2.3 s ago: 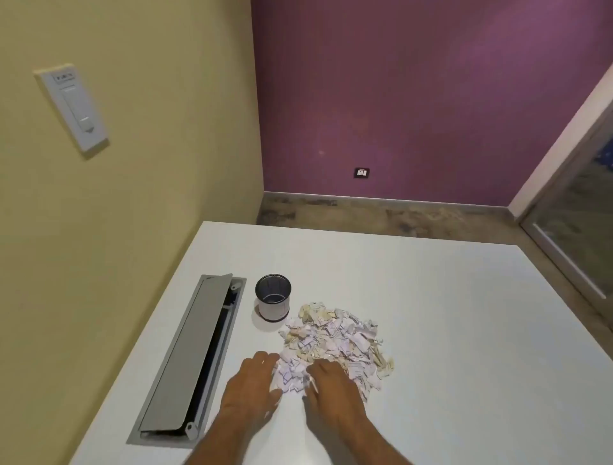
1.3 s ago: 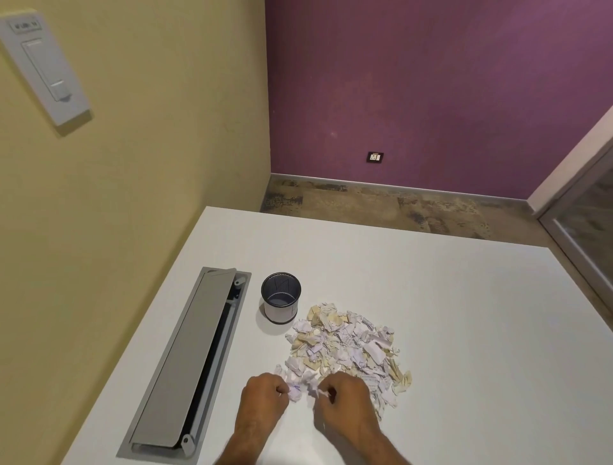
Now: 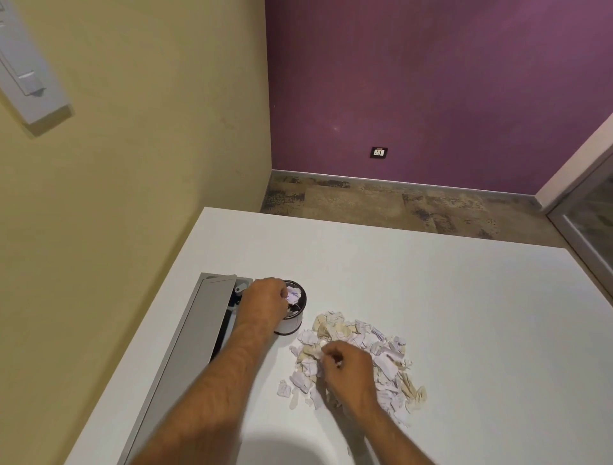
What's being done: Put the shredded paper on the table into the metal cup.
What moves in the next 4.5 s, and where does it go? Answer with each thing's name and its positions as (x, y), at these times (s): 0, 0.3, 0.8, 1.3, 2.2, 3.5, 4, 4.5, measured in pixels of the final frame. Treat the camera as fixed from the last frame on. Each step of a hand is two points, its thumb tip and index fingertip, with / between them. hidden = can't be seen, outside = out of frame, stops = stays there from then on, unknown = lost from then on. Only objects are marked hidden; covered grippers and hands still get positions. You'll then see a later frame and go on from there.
bunch of paper scraps: hidden hidden hidden (291, 388) (286, 314) hidden hidden hidden
bunch of paper scraps: hidden hidden hidden (318, 392) (308, 298) hidden hidden hidden
bunch of paper scraps: hidden hidden hidden hidden hidden (307, 390) (304, 399) (283, 346)
bunch of paper scraps: hidden hidden hidden hidden hidden (320, 379) (326, 357) (287, 288)
left hand: (279, 298)/(286, 296) (306, 325)/(307, 316) (312, 398)/(306, 367) (297, 392)/(295, 375) (290, 319)/(288, 305) (311, 394)/(309, 379) (293, 405)/(303, 407) (284, 354)/(286, 349)
right hand: (326, 359)/(318, 351) (318, 396)/(317, 385) (320, 391)/(314, 377) (320, 397)/(320, 400) (309, 305)/(300, 293) (328, 393)/(325, 392) (322, 356)/(319, 352) (289, 296)/(287, 286)

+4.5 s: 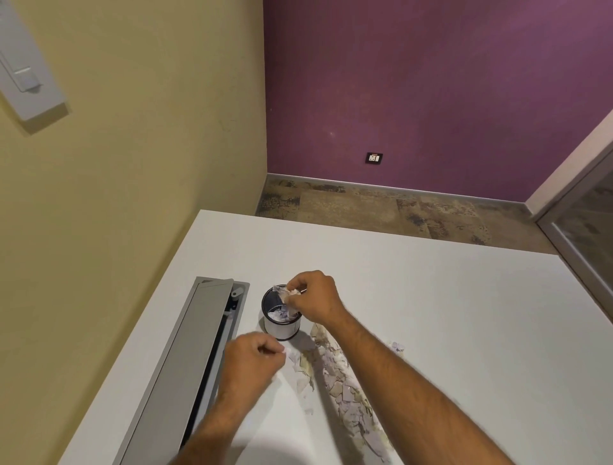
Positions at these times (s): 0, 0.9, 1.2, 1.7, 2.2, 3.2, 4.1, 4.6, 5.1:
bunch of paper scraps: hidden hidden hidden (301, 381) (300, 388) (286, 305) hidden hidden hidden
bunch of paper scraps: hidden hidden hidden (323, 375) (315, 319) hidden hidden hidden hidden
bunch of paper scraps: hidden hidden hidden hidden hidden hidden (312, 366) (299, 383) (293, 372)
bunch of paper scraps: hidden hidden hidden hidden hidden hidden hidden (322, 380) (298, 296)
left hand: (283, 360)/(285, 356) (311, 344)/(315, 331) (309, 388)/(312, 354) (299, 382)/(302, 372) (298, 396)/(300, 389) (283, 305)/(285, 293) (306, 372)/(311, 355) (296, 382)/(301, 378) (298, 375)/(303, 371)
right hand: (288, 301)/(286, 291) (320, 369)/(318, 352) (317, 381)/(317, 369) (329, 385)/(322, 386) (316, 325)/(313, 321) (336, 324)/(325, 316) (325, 385)/(318, 377) (333, 378)/(320, 379) (296, 294)/(294, 288)

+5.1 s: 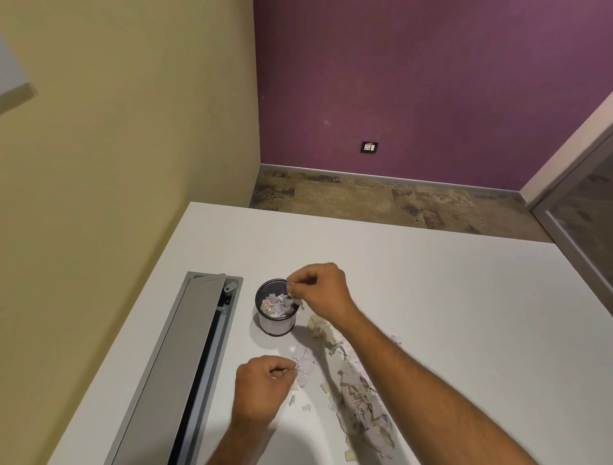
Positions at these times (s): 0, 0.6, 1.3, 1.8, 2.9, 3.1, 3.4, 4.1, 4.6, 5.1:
bunch of paper scraps: (289, 369) (288, 301) hidden hidden hidden hidden hidden hidden hidden hidden
bunch of paper scraps: hidden hidden (306, 368) (303, 375) (289, 348) (280, 322) (284, 294) hidden hidden hidden
bunch of paper scraps: hidden hidden hidden (319, 374) (279, 298) hidden hidden hidden hidden hidden
bunch of paper scraps: hidden hidden hidden hidden hidden hidden hidden hidden (324, 367) (324, 311)
bunch of paper scraps: hidden hidden hidden hidden hidden hidden hidden hidden (316, 355) (310, 370)
left hand: (294, 372)/(300, 369) (285, 295)/(288, 291) (311, 399)/(307, 343) (304, 371)/(303, 364) (293, 351)/(293, 346) (284, 324)/(283, 319) (285, 299)/(283, 293) (307, 349)/(328, 325) (311, 355)/(314, 349) (297, 373)/(304, 369)
right hand: (290, 289)/(289, 283) (316, 320)/(308, 315) (326, 385)/(317, 354) (323, 375)/(315, 373) (289, 296)/(278, 294) (297, 296)/(284, 293) (327, 323)/(322, 317) (328, 361)/(316, 352) (334, 372)/(321, 362) (314, 313)/(313, 307)

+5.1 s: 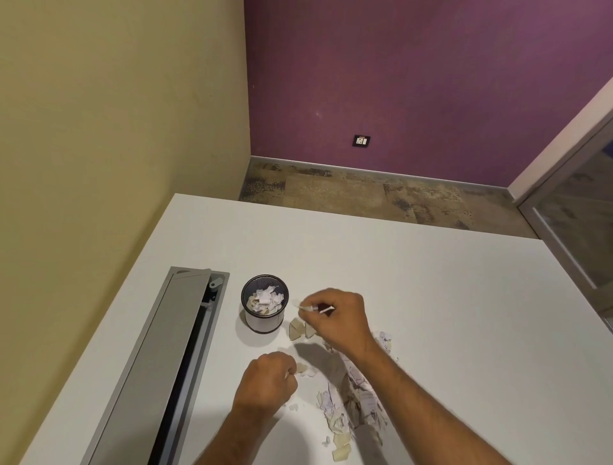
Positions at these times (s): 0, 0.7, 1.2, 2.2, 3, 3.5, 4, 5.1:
bunch of paper scraps: (298, 369) (275, 302) hidden hidden hidden hidden hidden hidden
bunch of paper scraps: hidden hidden hidden (316, 338) (268, 283) hidden hidden hidden
bunch of paper scraps: hidden hidden (298, 332) (303, 350) (273, 339) (270, 290) hidden hidden
left hand: (285, 372)/(292, 368) (271, 306)/(273, 302) (299, 301)/(304, 284) (306, 350)/(302, 350) (281, 340)/(284, 327) (264, 294)/(265, 275) (328, 320)/(330, 298) (298, 366)/(304, 364)
right hand: (302, 311)/(302, 304) (304, 298)/(297, 291) (306, 367)/(314, 321) (326, 342)/(314, 337) (272, 290)/(263, 282) (319, 290)/(309, 276) (345, 335)/(337, 321) (338, 314)/(336, 307)

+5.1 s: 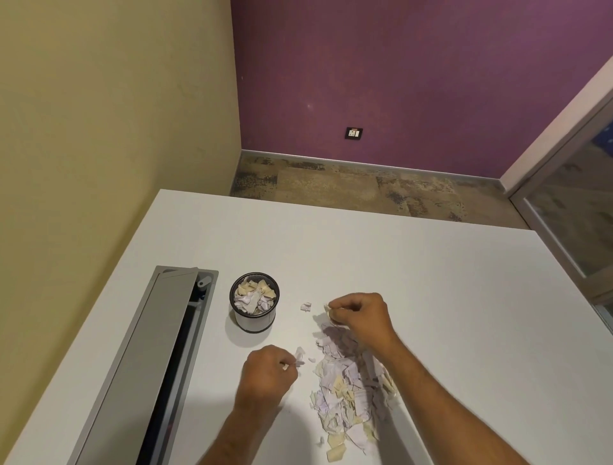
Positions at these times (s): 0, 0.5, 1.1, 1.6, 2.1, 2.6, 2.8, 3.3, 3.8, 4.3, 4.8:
bunch of paper scraps: (329, 309) (257, 290) hidden hidden hidden hidden hidden hidden hidden hidden hidden
bunch of paper scraps: (296, 360) (258, 316) (262, 292) hidden hidden hidden hidden hidden hidden hidden hidden
bunch of paper scraps: hidden hidden hidden hidden (332, 332) (336, 340) (333, 330) (244, 293) hidden hidden hidden
bunch of paper scraps: hidden hidden hidden hidden hidden (311, 347) (304, 349) (248, 339) (187, 320) (215, 300) (263, 299)
left hand: (290, 366)/(296, 364) (261, 326)/(263, 318) (254, 293)/(257, 284) (315, 328)/(327, 305) (314, 353)/(329, 341) (303, 354)/(302, 356) (295, 355)/(295, 356) (248, 344)/(254, 333) (186, 329)/(189, 316) (215, 302)/(219, 291) (252, 292)/(258, 292)
right hand: (330, 312)/(329, 304) (265, 290)/(253, 288) (286, 297)/(266, 259) (344, 324)/(333, 310) (347, 347)/(336, 335) (349, 342)/(339, 336) (350, 327)/(338, 322) (261, 292)/(251, 286) (254, 297)/(253, 294) (254, 294)/(252, 295) (304, 279)/(290, 277)

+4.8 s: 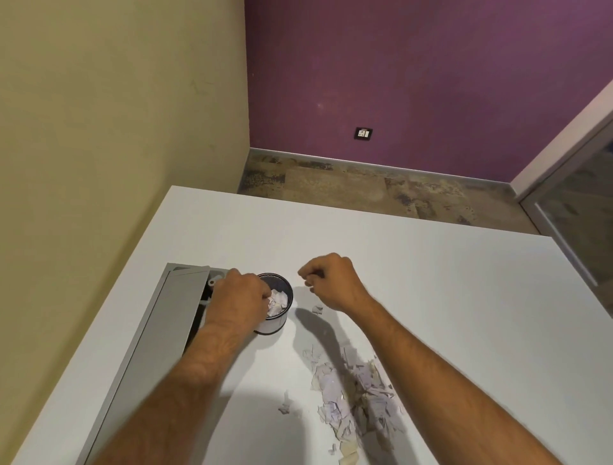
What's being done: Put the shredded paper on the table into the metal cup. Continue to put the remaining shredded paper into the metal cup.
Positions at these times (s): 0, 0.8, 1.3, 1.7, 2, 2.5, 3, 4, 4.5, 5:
bunch of paper scraps: hidden hidden hidden (331, 347) (310, 311) (262, 296) hidden hidden hidden hidden
bunch of paper scraps: hidden hidden hidden (309, 384) (298, 385) (265, 325) (276, 290) hidden hidden hidden
bunch of paper scraps: hidden hidden hidden hidden hidden hidden hidden (351, 373) (349, 356) (291, 284)
bunch of paper scraps: hidden hidden hidden hidden hidden hidden hidden hidden (318, 379) (287, 363)
left hand: (264, 293)/(269, 293) (304, 440)/(294, 377) (322, 413)/(327, 374) (310, 388)/(308, 392) (297, 390)/(305, 391) (266, 331)/(268, 320) (268, 293)/(276, 279) (343, 404)/(337, 395) (320, 383)/(322, 379) (287, 367)/(290, 365)
right hand: (317, 281)/(303, 278) (326, 349)/(319, 344) (346, 362)/(337, 362) (338, 346)/(327, 340) (304, 308)/(304, 299) (273, 294)/(259, 287) (314, 297)/(301, 291) (364, 382)/(348, 374) (356, 368)/(351, 357) (285, 289)/(286, 280)

